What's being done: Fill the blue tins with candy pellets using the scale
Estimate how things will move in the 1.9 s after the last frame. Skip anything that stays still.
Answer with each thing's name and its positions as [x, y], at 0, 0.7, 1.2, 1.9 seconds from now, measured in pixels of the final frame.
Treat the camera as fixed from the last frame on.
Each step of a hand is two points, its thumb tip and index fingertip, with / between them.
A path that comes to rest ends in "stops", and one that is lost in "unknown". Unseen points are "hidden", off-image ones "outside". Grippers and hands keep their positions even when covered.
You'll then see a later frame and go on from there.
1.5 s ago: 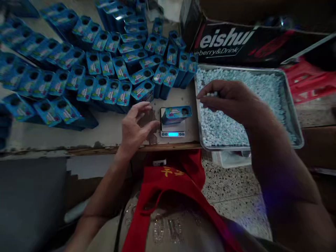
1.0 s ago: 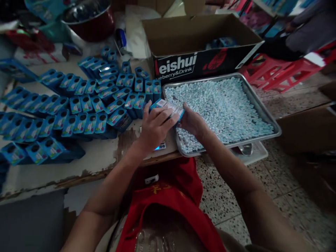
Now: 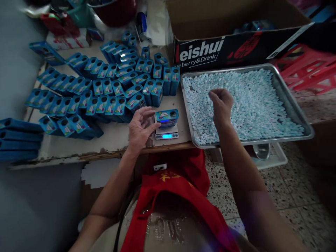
blue candy tin: [167, 117] [165, 122] [171, 115] outside
left hand: [160, 124]/[150, 110] [140, 121]/[134, 119] [168, 121]/[164, 110] outside

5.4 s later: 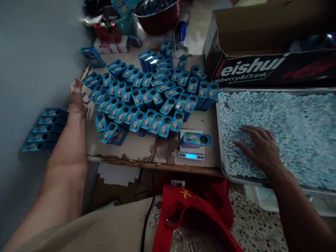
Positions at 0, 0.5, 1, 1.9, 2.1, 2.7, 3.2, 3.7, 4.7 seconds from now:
blue candy tin: [196, 140] [196, 140] [196, 140] [196, 140] [196, 140] [229, 128] [261, 113] [258, 106] [198, 133]
handful of pale candy pellets: hidden hidden hidden hidden hidden hidden [239, 127] [246, 134] [255, 128]
right hand: [236, 140]/[236, 129] [228, 143]/[227, 130] [242, 137]/[241, 143] [271, 120]/[253, 130] [261, 124]/[246, 131] [270, 113]/[254, 120] [247, 116]/[244, 114] [251, 113]/[253, 111] [255, 117]/[260, 116]

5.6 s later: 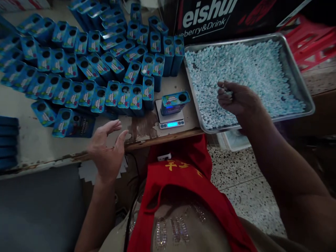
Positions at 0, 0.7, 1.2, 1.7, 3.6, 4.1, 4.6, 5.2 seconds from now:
blue candy tin: [175, 102] [175, 102] [175, 102] [175, 102] outside hidden hidden outside
blue candy tin: [148, 91] [148, 91] [148, 91] [148, 91] hidden [171, 103] stops
handful of pale candy pellets: [225, 93] [192, 83] [191, 86] [227, 90] hidden hidden hidden hidden
left hand: [127, 130]/[119, 122] [152, 128]/[149, 119] [144, 129]/[140, 119] [145, 130]/[141, 120] outside unknown
right hand: [220, 88]/[221, 85] [178, 97]/[181, 95] [176, 105]/[179, 93] [216, 85]/[225, 85] unknown

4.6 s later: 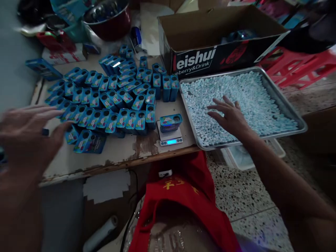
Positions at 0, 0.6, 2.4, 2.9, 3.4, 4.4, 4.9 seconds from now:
blue candy tin: [171, 122] [171, 122] [200, 88] [170, 121] [175, 124] stops
handful of pale candy pellets: hidden hidden [198, 99] [214, 97] hidden hidden hidden
left hand: [75, 127]/[65, 114] [160, 133]/[153, 112] [196, 90]/[194, 83] [167, 128]/[161, 116] [145, 144]/[149, 137] [150, 145]/[156, 139] [146, 145]/[150, 135]
right hand: [205, 112]/[206, 111] [193, 90]/[193, 102] [204, 85]/[200, 90] [210, 88]/[212, 84] unknown

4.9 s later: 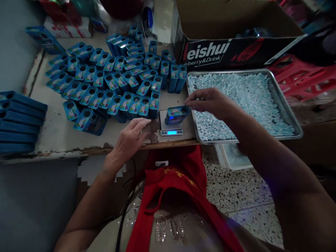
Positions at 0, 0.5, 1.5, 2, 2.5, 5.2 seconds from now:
left hand: [146, 131]/[151, 122] [159, 121]/[161, 113] [161, 118]/[162, 107] [163, 117]/[166, 105] [169, 118]/[174, 105] [142, 96]/[143, 73]
right hand: [185, 105]/[189, 104] [215, 109]/[218, 108] [179, 112]/[182, 110] [187, 95]/[193, 99] [199, 97]/[201, 101] [202, 114]/[209, 114]

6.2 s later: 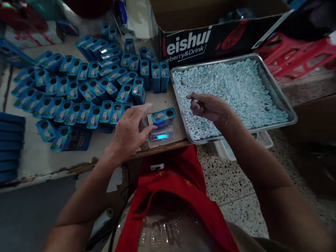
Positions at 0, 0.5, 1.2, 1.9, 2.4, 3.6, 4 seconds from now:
blue candy tin: [162, 118] [162, 118] [162, 118] [162, 118] [169, 121] hidden outside
blue candy tin: [138, 90] [138, 90] [138, 90] [138, 90] [138, 90] [150, 98] [161, 118]
left hand: [152, 125]/[152, 105] [146, 126]/[145, 106] [147, 124]/[146, 106] [146, 96]/[136, 85] [169, 127]/[175, 117] unknown
right hand: [187, 91]/[189, 99] [164, 104]/[168, 104] [182, 80]/[181, 94] [189, 103]/[185, 96] [180, 109]/[171, 104] [158, 101]/[159, 102] [167, 122]/[168, 118]

